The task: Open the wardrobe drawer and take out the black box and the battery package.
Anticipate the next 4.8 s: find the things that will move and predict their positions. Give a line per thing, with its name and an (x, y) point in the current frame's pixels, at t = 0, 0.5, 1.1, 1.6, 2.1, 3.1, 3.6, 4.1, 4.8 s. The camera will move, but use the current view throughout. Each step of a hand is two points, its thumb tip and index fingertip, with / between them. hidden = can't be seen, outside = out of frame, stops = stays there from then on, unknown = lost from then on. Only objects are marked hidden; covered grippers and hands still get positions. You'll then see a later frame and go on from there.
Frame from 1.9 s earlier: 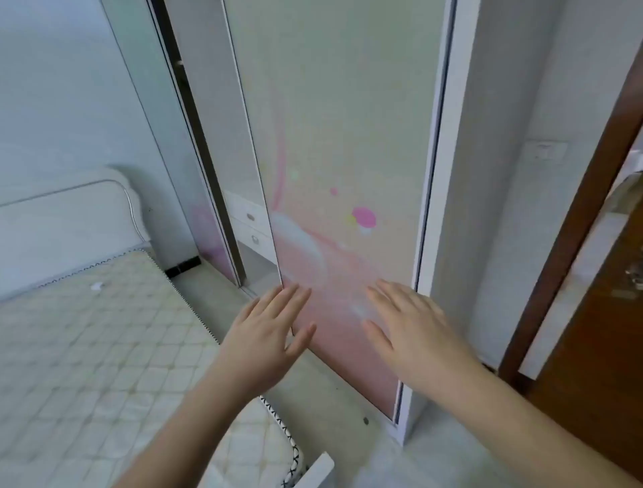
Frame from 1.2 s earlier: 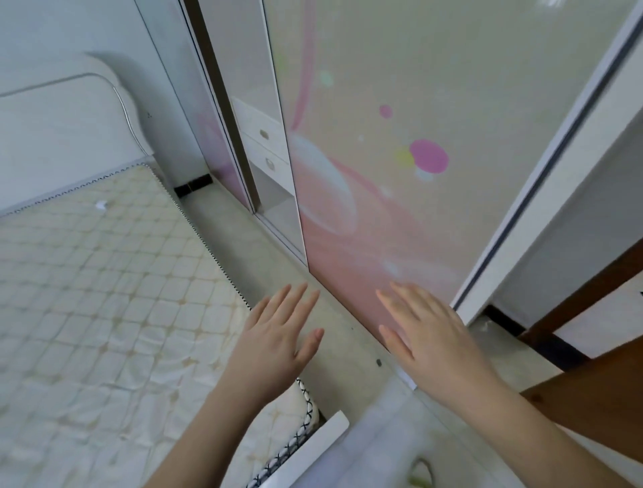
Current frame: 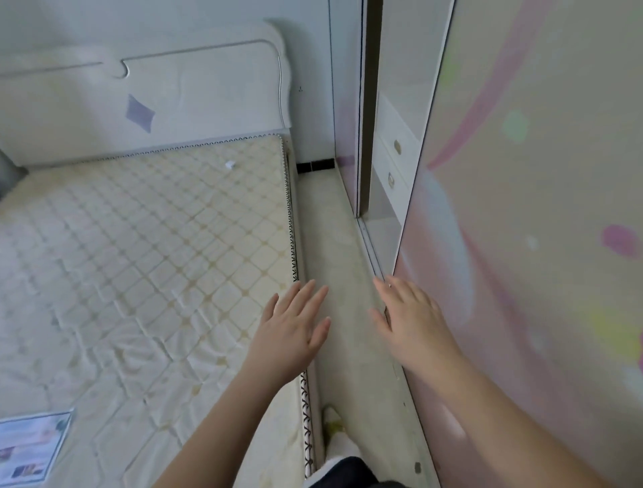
white wardrobe drawer: (398, 145) (398, 145) (398, 145) (398, 145) (398, 145) (398, 145) (398, 145) (396, 140) (393, 129)
left hand: (325, 318)/(324, 283) (297, 197)/(301, 180) (315, 129)/(314, 124) (336, 109)/(335, 104) (362, 100)/(370, 92) (388, 137)/(391, 140) (392, 141)/(396, 145) (389, 138)/(390, 142) (383, 118)/(394, 119)
right hand: (372, 306)/(376, 277) (340, 193)/(350, 178) (341, 116)/(350, 106) (350, 100)/(360, 93) (385, 112)/(398, 110) (395, 129)/(403, 131) (391, 139)/(396, 144) (396, 145)/(391, 148) (387, 144)/(382, 144)

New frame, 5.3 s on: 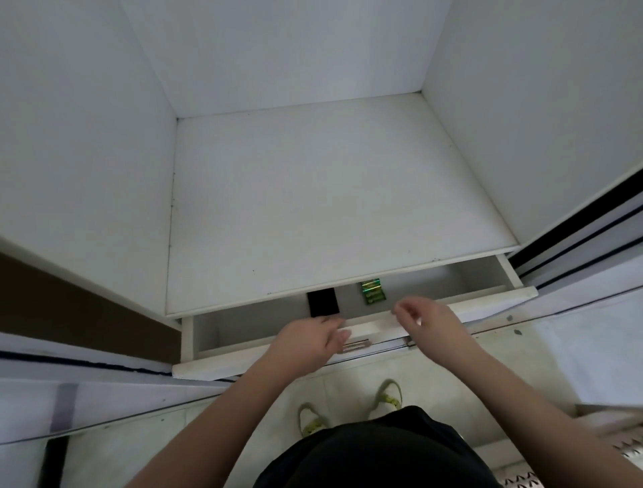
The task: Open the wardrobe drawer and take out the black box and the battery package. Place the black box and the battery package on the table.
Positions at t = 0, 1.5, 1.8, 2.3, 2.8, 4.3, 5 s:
white wardrobe drawer: (354, 322) (384, 349) stops
black box (outer sleeve): (323, 303) (329, 327) (331, 331) (342, 338) (351, 334) (485, 314) outside
green battery package: (373, 292) (375, 313) (374, 314) (378, 318) (388, 319) (535, 318) outside
left hand: (346, 328)/(344, 317) (340, 329)/(308, 328) (342, 333)/(312, 331) (351, 339)/(335, 337) (358, 336)/(345, 331) (494, 316)/(493, 301) outside
right hand: (395, 311)/(393, 315) (366, 326)/(391, 311) (367, 330)/(392, 313) (367, 329)/(390, 314) (386, 314)/(395, 314) (543, 313)/(531, 311) outside

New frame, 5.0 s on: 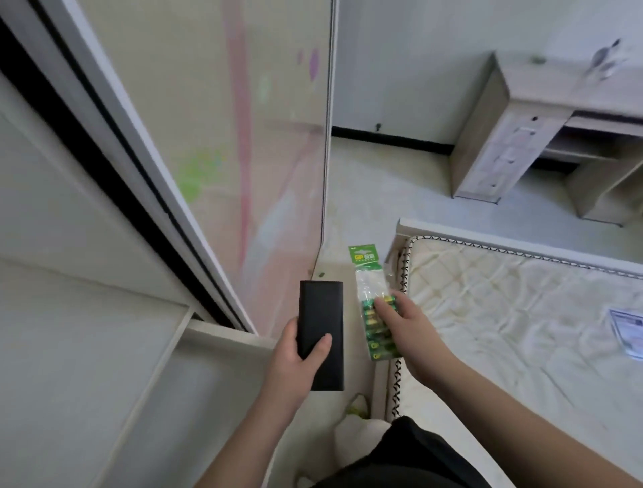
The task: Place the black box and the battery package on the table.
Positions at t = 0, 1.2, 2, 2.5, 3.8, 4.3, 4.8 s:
black box (outer sleeve): (321, 334) (414, 166) (425, 106) (475, 78) (528, 17) outside outside
green battery package: (375, 302) (455, 170) (462, 119) (501, 95) (548, 34) outside outside
left hand: (329, 335)/(320, 317) (412, 159)/(415, 157) (424, 101)/(429, 100) (476, 72)/(479, 73) (534, 9)/(537, 15) outside outside
right hand: (374, 298)/(370, 300) (454, 168)/(451, 168) (462, 118)/(459, 121) (503, 93)/(500, 97) (549, 36)/(549, 39) outside outside

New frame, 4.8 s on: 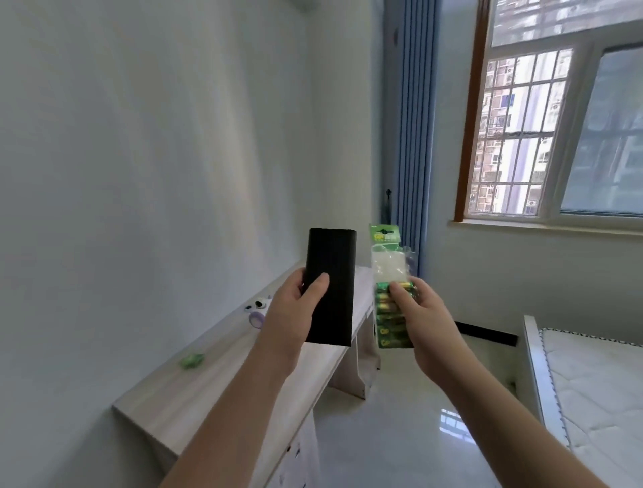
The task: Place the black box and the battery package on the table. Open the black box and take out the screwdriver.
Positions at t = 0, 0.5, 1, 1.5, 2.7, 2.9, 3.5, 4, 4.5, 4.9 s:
black box (outer sleeve): (331, 287) (277, 238) (286, 262) (295, 290) (293, 334) (294, 338) (295, 339) (298, 342) (288, 352) (289, 352)
green battery package: (392, 287) (326, 229) (331, 247) (331, 270) (310, 321) stops
left hand: (326, 273)/(333, 271) (273, 229)/(279, 231) (284, 256)/(287, 256) (293, 287)/(291, 284) (292, 332)/(289, 333) (294, 335)/(289, 339) (294, 337)/(290, 342) (296, 343)/(291, 343) (284, 355)/(274, 364) (284, 357)/(276, 366)
right hand: (390, 282)/(386, 280) (326, 226)/(325, 225) (330, 246)/(328, 246) (331, 268)/(328, 270) (311, 319)/(312, 320) (312, 320)/(313, 322) (312, 311)/(311, 312) (298, 327)/(295, 333) (295, 336)/(296, 343) (303, 333)/(297, 338)

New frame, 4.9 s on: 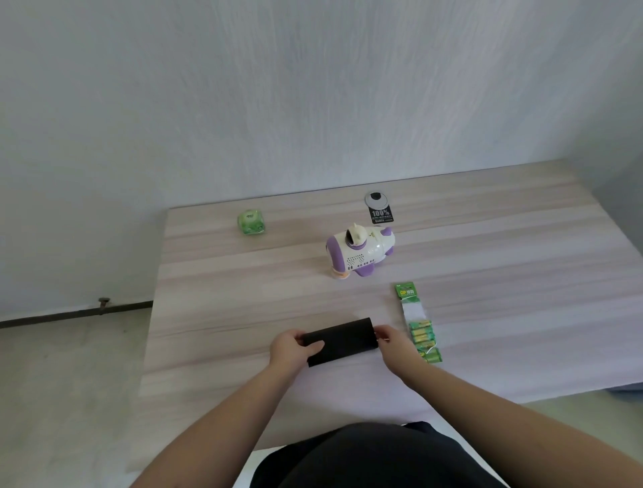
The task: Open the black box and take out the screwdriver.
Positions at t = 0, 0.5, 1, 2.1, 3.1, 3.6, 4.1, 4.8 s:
black box (outer sleeve): (340, 341) (336, 340) (337, 339) (327, 343) (322, 343) (317, 346) (309, 348) (296, 352)
black screwdriver bit tray: hidden hidden hidden (368, 338) (365, 339) (363, 340) (361, 340) (351, 343)
left hand: (324, 344)/(310, 338) (321, 341)/(301, 326) (316, 338)/(301, 346) (308, 340)/(296, 349) (302, 341)/(290, 351) (296, 343)/(285, 353) (286, 345)/(278, 356) (274, 350)/(266, 359)
right hand: (383, 336)/(374, 327) (372, 334)/(374, 336) (375, 334)/(376, 339) stops

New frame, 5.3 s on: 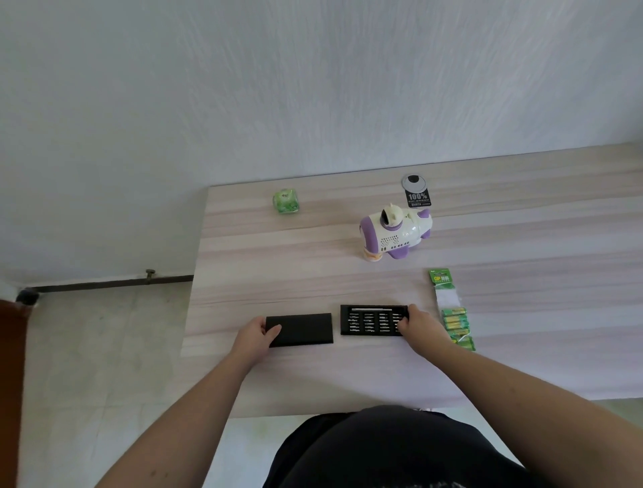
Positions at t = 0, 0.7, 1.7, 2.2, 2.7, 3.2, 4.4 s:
black box (outer sleeve): (299, 330) (304, 321) (305, 325) (318, 314) stops
black screwdriver bit tray: (375, 320) (372, 319) (357, 313) (355, 312) (354, 312) (355, 318) (355, 318)
left hand: (278, 325)/(269, 335) (292, 324)/(283, 310) (306, 335)/(297, 304) (336, 342)/(336, 301) (341, 340)/(342, 302) (338, 370)/(340, 326) (347, 365)/(340, 324)
right hand: (408, 320)/(411, 323) (404, 320)/(407, 320) (366, 309)/(379, 283) (362, 332)/(360, 323) (352, 334)/(358, 326) (355, 334)/(360, 324) (355, 334)/(364, 328)

